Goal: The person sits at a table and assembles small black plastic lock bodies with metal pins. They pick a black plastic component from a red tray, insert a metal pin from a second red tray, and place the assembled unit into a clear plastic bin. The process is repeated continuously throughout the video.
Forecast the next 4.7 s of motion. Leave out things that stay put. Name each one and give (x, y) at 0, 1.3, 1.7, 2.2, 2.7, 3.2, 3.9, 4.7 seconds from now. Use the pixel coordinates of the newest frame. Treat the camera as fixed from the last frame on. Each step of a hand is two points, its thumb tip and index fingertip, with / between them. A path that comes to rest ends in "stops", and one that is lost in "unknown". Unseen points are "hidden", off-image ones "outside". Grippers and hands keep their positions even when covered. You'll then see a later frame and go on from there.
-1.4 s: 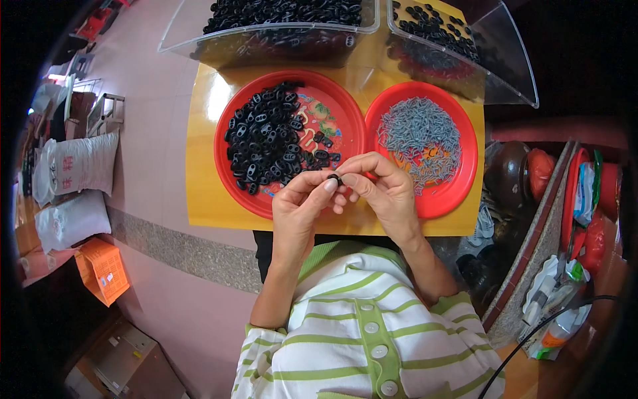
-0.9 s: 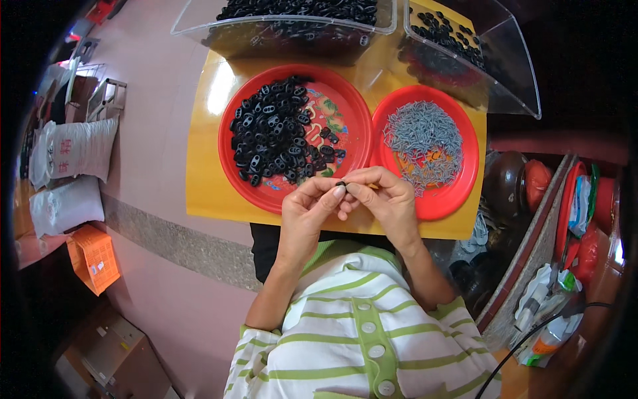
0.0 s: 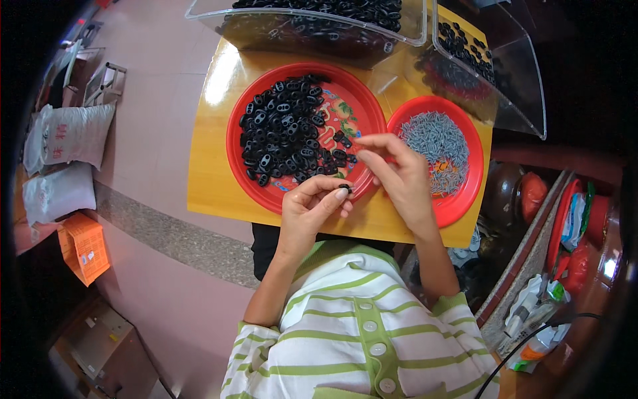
small black plastic insert: (345, 188) (355, 184) (364, 171) (366, 175) (369, 173) (372, 178) (377, 217) hidden
black plastic lock body: hidden (386, 160) (387, 173) (384, 175) (384, 175) (383, 179) (383, 216) (403, 178)
left hand: (342, 192)/(348, 186) (353, 188)/(357, 181) (361, 175)/(365, 168) (365, 179)/(366, 172) (368, 179)/(369, 173) (370, 185)/(375, 174) (370, 222)/(376, 209) (383, 177)/(388, 162)
right hand: (360, 159)/(359, 151) (392, 170)/(391, 149) (396, 179)/(395, 162) (393, 179)/(387, 163) (390, 180)/(390, 166) (391, 185)/(391, 173) (400, 227)/(395, 211) (402, 192)/(415, 173)

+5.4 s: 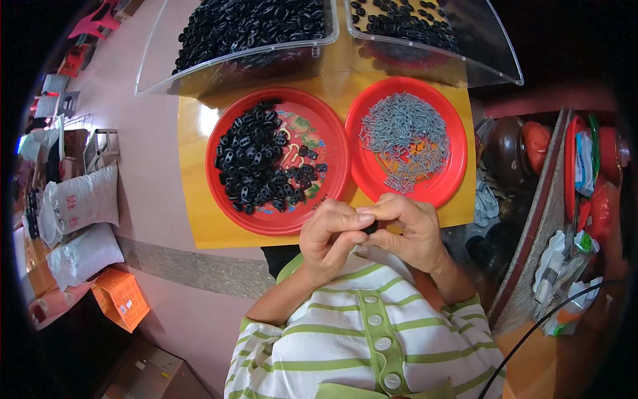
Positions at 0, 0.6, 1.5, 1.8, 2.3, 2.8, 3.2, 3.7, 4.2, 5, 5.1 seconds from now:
small black plastic insert: hidden hidden hidden hidden (317, 159) (344, 181) (320, 169) (319, 173) (323, 176) (330, 177) (331, 178)
small metal pin: hidden hidden hidden hidden (376, 152) (373, 179) (355, 174) (332, 168) (328, 175) (335, 177) (336, 178)
left hand: (366, 231)/(364, 220) (297, 159)/(297, 143) (301, 169)/(298, 159) (301, 152)/(299, 140) (315, 164)/(312, 158) (341, 184)/(343, 176) (316, 176)/(317, 160) (314, 179)/(322, 171) (316, 181)/(325, 176) (325, 182)/(334, 178) (326, 184)/(335, 180)
right hand: (363, 239)/(367, 214) (446, 40)/(451, 14) (385, 161)/(386, 157) (372, 152)/(375, 147) (386, 157)/(384, 152) (380, 182)/(377, 173) (343, 191)/(342, 182) (342, 172)/(342, 163) (339, 175)/(336, 170) (346, 178)/(348, 171) (345, 182)/(347, 175)

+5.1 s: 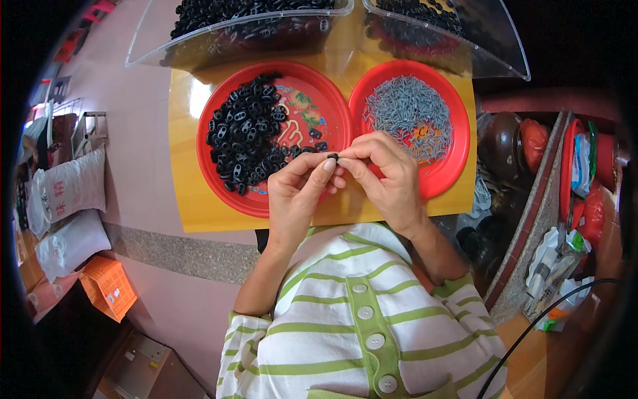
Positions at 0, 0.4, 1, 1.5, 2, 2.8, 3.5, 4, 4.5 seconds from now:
small black plastic insert: (333, 158) (315, 179) (306, 185) (315, 153) (318, 151) (324, 151) hidden hidden hidden
small metal pin: (339, 158) (322, 179) hidden hidden hidden hidden hidden hidden hidden
black plastic lock body: hidden hidden (311, 151) (332, 147) (332, 148) (331, 148) (347, 154) (346, 166) (349, 200)
left hand: (328, 164)/(337, 160) (308, 182)/(320, 179) (304, 189)/(311, 185) (313, 159)/(318, 155) (314, 158)/(319, 150) (323, 158)/(330, 150) (324, 154)/(324, 139) (334, 177)/(333, 155) (338, 204)/(334, 198)
right hand: (348, 162)/(351, 155) (338, 173)/(334, 157) (321, 155)/(316, 142) (343, 152)/(335, 137) (343, 154)/(336, 139) (343, 156)/(336, 144) (348, 170)/(354, 144) (353, 181)/(353, 157) (352, 210)/(352, 193)

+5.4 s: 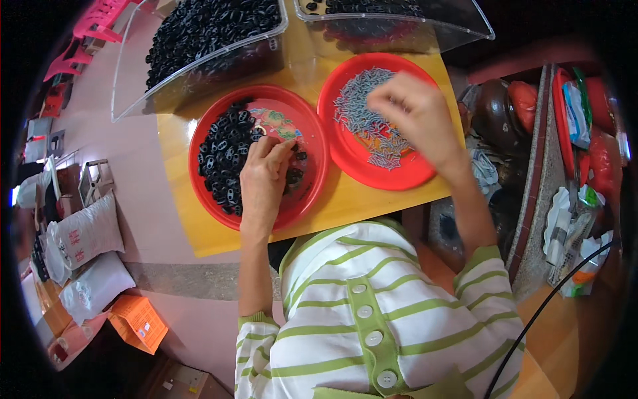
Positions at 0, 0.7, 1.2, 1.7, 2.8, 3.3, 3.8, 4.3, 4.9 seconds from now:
small black plastic insert: hidden (305, 169) (306, 168) (303, 167) (303, 170) (299, 166) (301, 172) (269, 176) (268, 180)
small metal pin: hidden hidden (344, 135) (307, 165) (306, 169) (304, 166) (304, 171) hidden hidden
left hand: (287, 154)/(291, 141) (306, 175)/(301, 169) (302, 174)/(308, 165) (296, 172)/(306, 164) (300, 178)/(302, 163) (296, 172)/(299, 157) (298, 179)/(301, 166) (266, 182)/(269, 168) (265, 186)/(269, 173)
right hand: (383, 103)/(384, 98) (361, 136)/(366, 132) (356, 137)/(350, 133) (316, 160)/(311, 157) (315, 167)/(317, 161) (311, 168)/(310, 163) (311, 170)/(314, 167) (278, 142)/(279, 136) (279, 125)/(276, 118)

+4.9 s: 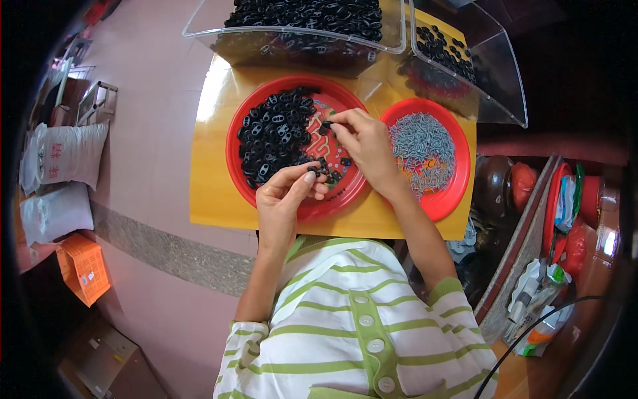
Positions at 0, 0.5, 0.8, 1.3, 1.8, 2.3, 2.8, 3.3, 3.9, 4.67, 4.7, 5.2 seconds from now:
small black plastic insert: (312, 171) (315, 173) (319, 166) (327, 165) (328, 166) (331, 165) (341, 160) hidden hidden hidden hidden hidden
black plastic lock body: (325, 127) (341, 148) (348, 162) (350, 165) (345, 164) (341, 166) (347, 158) (342, 154) (357, 187) hidden hidden hidden
left hand: (308, 175)/(314, 165) (311, 177)/(317, 166) (314, 170)/(320, 161) (324, 169)/(329, 160) (324, 169)/(329, 161) (328, 173)/(334, 163) (338, 165)/(344, 158) (325, 157)/(333, 151) (351, 195)/(354, 176) (324, 127)/(328, 114) (323, 127)/(324, 115) (328, 135)/(327, 127)
right hand: (337, 126)/(335, 118) (352, 151)/(346, 140) (356, 164)/(351, 152) (358, 171)/(350, 154) (353, 172)/(348, 154) (351, 171)/(345, 157) (354, 164)/(352, 154) (347, 165)/(357, 142) (358, 199)/(363, 184) (473, 74)/(481, 59) (477, 72)/(485, 56) (402, 171)/(408, 169)

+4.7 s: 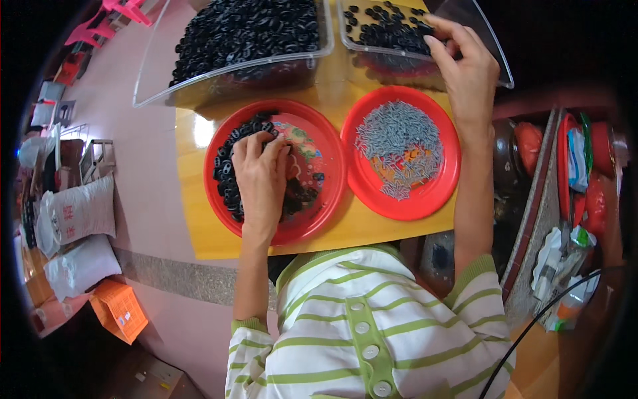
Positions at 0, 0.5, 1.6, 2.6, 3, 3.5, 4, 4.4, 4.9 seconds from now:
small black plastic insert: hidden hidden (353, 221) (332, 209) (331, 208) (320, 210) (327, 192) (325, 196) (321, 199)
small metal pin: hidden hidden hidden hidden hidden hidden (348, 179) (332, 194) (328, 198)
left hand: (285, 151)/(283, 139) (292, 157)/(289, 150) (349, 228)/(350, 219) (333, 216)/(335, 204) (330, 212)/(333, 201) (318, 213)/(321, 202) (325, 198)/(330, 187) (321, 201)/(327, 190) (316, 204)/(324, 196)
right hand: (426, 43)/(429, 21) (380, 172)/(386, 167) (376, 176)/(384, 170) (376, 173)/(379, 168) (375, 174)/(376, 170) (379, 170)/(380, 166) (361, 184)/(356, 175) (342, 194)/(338, 187) (336, 198)/(331, 192)

